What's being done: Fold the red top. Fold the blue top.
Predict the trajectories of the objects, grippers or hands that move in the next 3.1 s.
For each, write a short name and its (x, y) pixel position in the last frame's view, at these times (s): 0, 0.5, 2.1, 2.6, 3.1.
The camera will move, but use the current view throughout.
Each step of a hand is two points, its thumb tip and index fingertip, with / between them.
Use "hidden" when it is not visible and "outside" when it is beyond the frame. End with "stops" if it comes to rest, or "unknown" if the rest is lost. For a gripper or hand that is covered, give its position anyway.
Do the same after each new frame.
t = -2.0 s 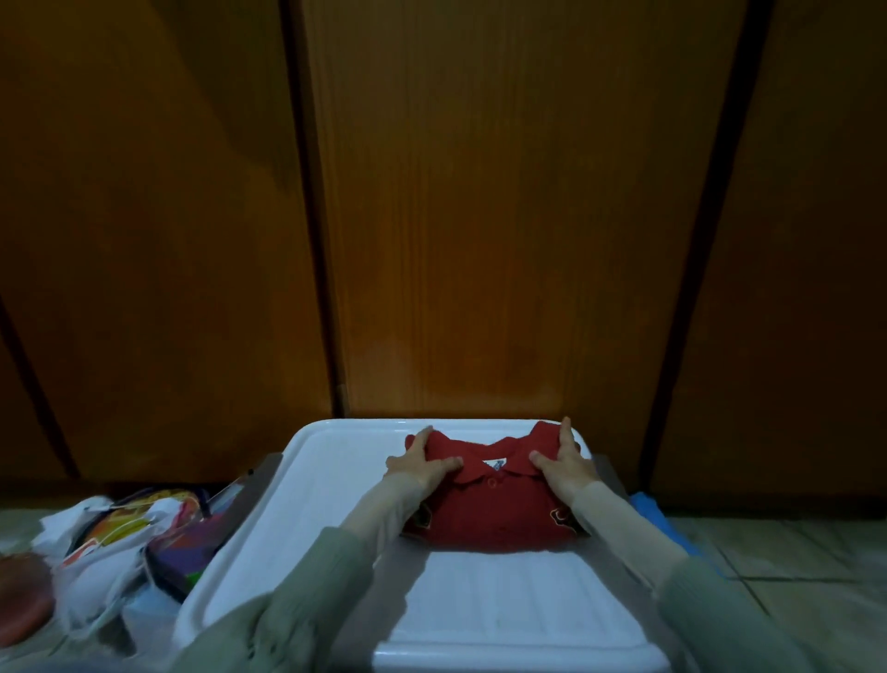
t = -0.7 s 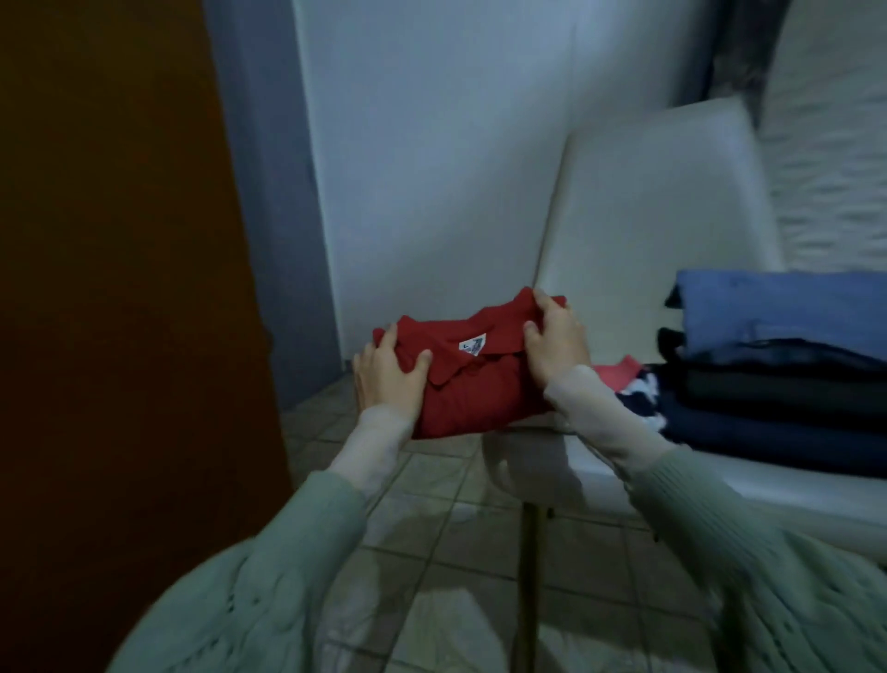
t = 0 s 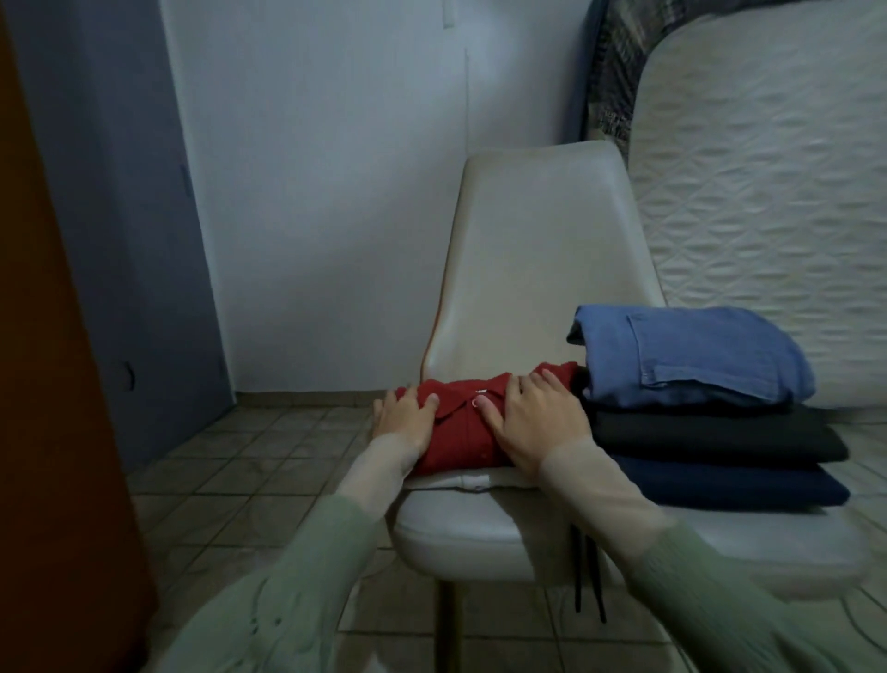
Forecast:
right hand: (479, 392)/(512, 381) (492, 398)/(515, 389) outside outside outside

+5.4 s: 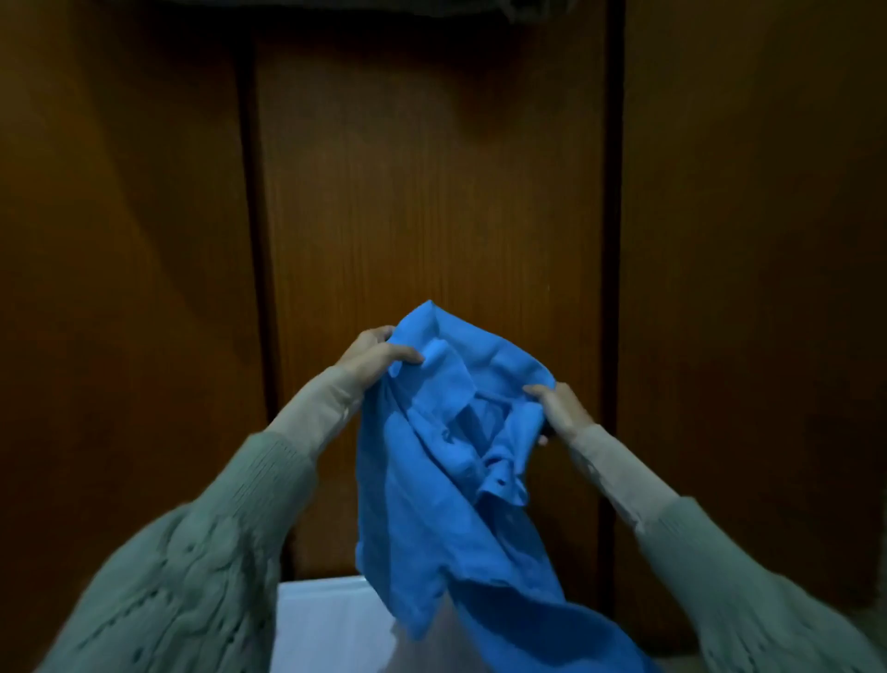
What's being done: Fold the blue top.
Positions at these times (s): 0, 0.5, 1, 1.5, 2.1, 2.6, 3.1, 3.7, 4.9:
blue polo shirt: (464, 500) (390, 402) (405, 530) (415, 622) outside outside outside stops
left hand: (423, 356)/(423, 345) (328, 181)/(319, 187) unknown
right hand: (521, 387)/(518, 406) (461, 258)/(456, 228) unknown

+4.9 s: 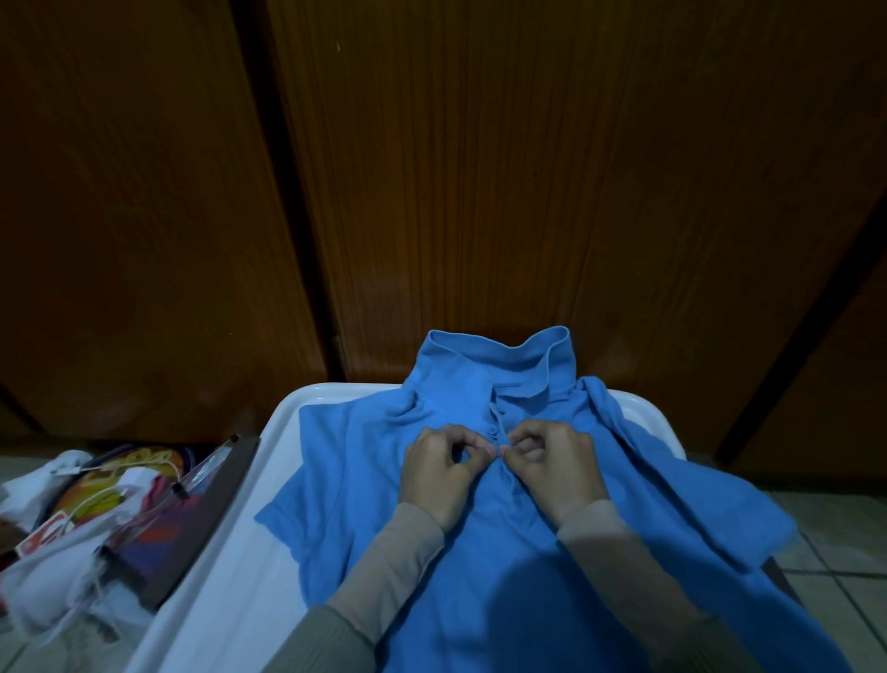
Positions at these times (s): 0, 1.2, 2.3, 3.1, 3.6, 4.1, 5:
left hand: (498, 446)/(497, 455) (507, 448)/(501, 453) (488, 447)/(495, 451) (476, 440)/(489, 421) (484, 454)/(486, 446) (495, 463)/(478, 455) (485, 406)/(474, 426)
right hand: (501, 441)/(506, 440) (488, 451)/(501, 453) (493, 447)/(498, 445) (496, 424)/(501, 429) (504, 442)/(516, 433) (499, 451)/(514, 463) (492, 427)/(502, 419)

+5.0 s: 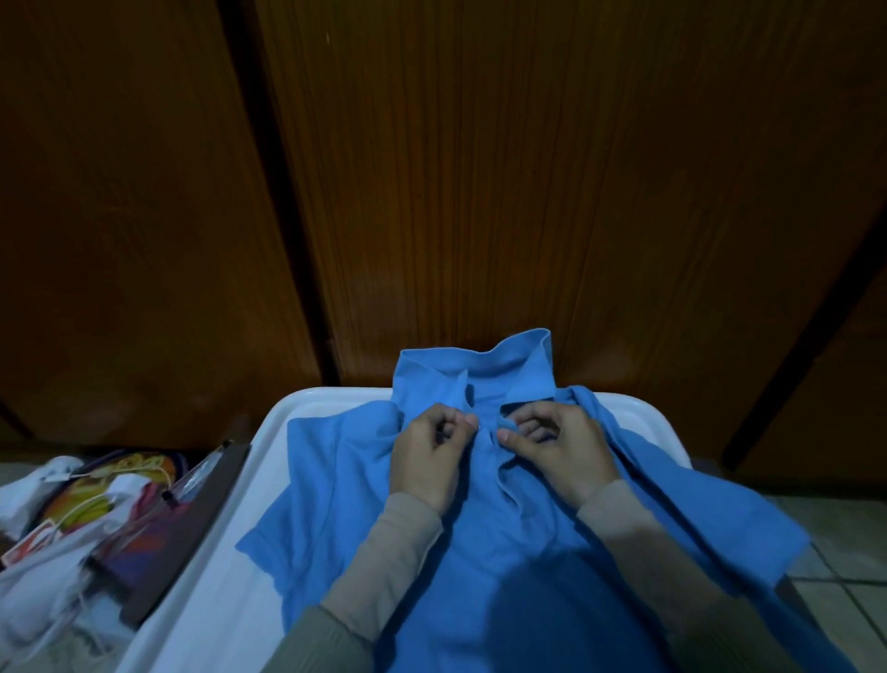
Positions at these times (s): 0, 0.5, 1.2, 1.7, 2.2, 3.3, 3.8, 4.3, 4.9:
blue polo shirt: (499, 562) (498, 564) (500, 563) (499, 563) (500, 565) (499, 568) (501, 579) (499, 587) (505, 593)
left hand: (483, 412)/(471, 432) (473, 414)/(467, 431) (478, 426)/(483, 436) (499, 422)/(482, 440) (482, 425)/(485, 434) (470, 433)/(478, 427) (485, 428)/(474, 430) (473, 421)/(468, 425) (500, 477)/(478, 416)
right hand: (490, 432)/(500, 425) (479, 438)/(489, 429) (488, 437)/(489, 433) (479, 435)/(490, 439) (490, 434)/(496, 439) (496, 435)/(489, 437) (480, 461)/(483, 424) (482, 510)/(471, 422) (486, 486)/(485, 426)

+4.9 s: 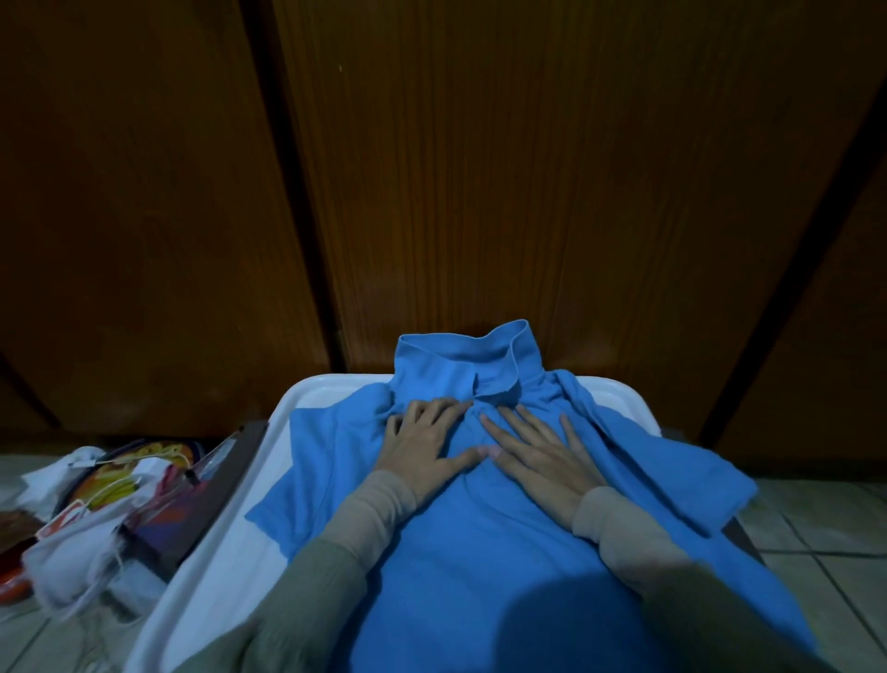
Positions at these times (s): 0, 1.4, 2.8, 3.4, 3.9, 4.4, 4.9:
blue polo shirt: (496, 548) (489, 565) (485, 551) (486, 547) (487, 544) stops
left hand: (491, 447)/(472, 397) (435, 441)/(429, 425) (386, 389)/(385, 400) (394, 375)/(400, 383) (391, 378)/(399, 390) (383, 382)/(401, 387) (406, 359)/(410, 373)
right hand: (479, 454)/(478, 404) (504, 482)/(480, 466) (517, 360)/(516, 394) (529, 376)/(528, 378) (532, 387)/(523, 387) (532, 367)/(517, 379) (543, 353)/(519, 369)

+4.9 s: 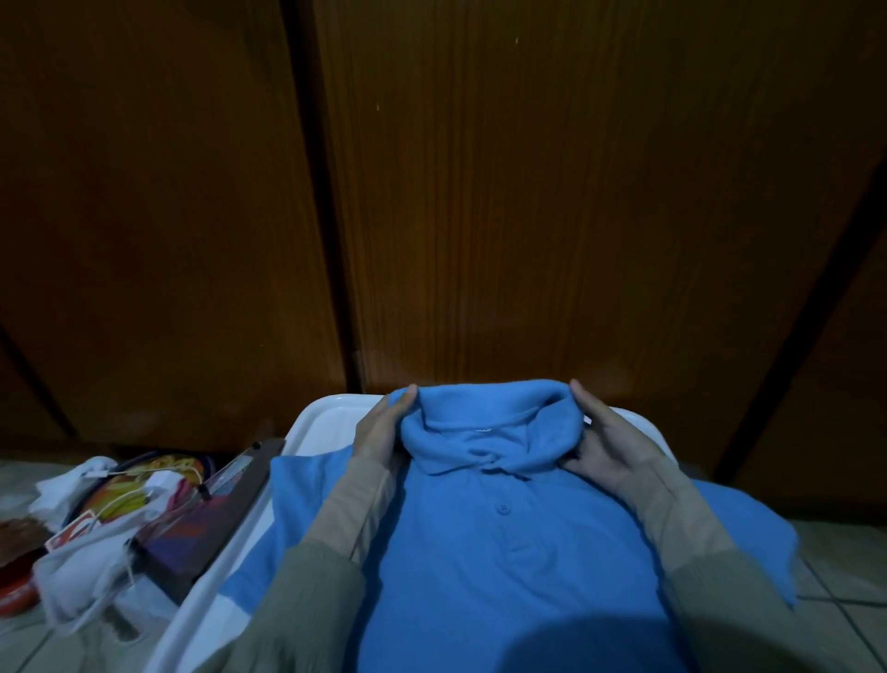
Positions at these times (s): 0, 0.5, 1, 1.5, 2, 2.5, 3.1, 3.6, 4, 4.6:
blue polo shirt: (506, 572) (510, 570) (509, 574) (507, 576) (517, 574) (511, 564) (493, 586) (493, 671) outside (534, 593)
left hand: (425, 382)/(426, 396) (419, 393)/(431, 403) (426, 399)/(419, 403) (431, 424)/(405, 399) (445, 374)/(435, 375) (402, 384)/(402, 373) (371, 463)/(346, 428) (304, 603)/(346, 586) (311, 607)/(329, 587) (417, 288)/(409, 312)
right hand: (561, 381)/(535, 396) (574, 386)/(555, 390) (555, 406)/(559, 401) (527, 423)/(549, 410) (555, 379)/(556, 383) (545, 395)/(568, 374) (438, 501)/(431, 504) (350, 611)/(352, 617) outside/(333, 662) (460, 341)/(462, 338)

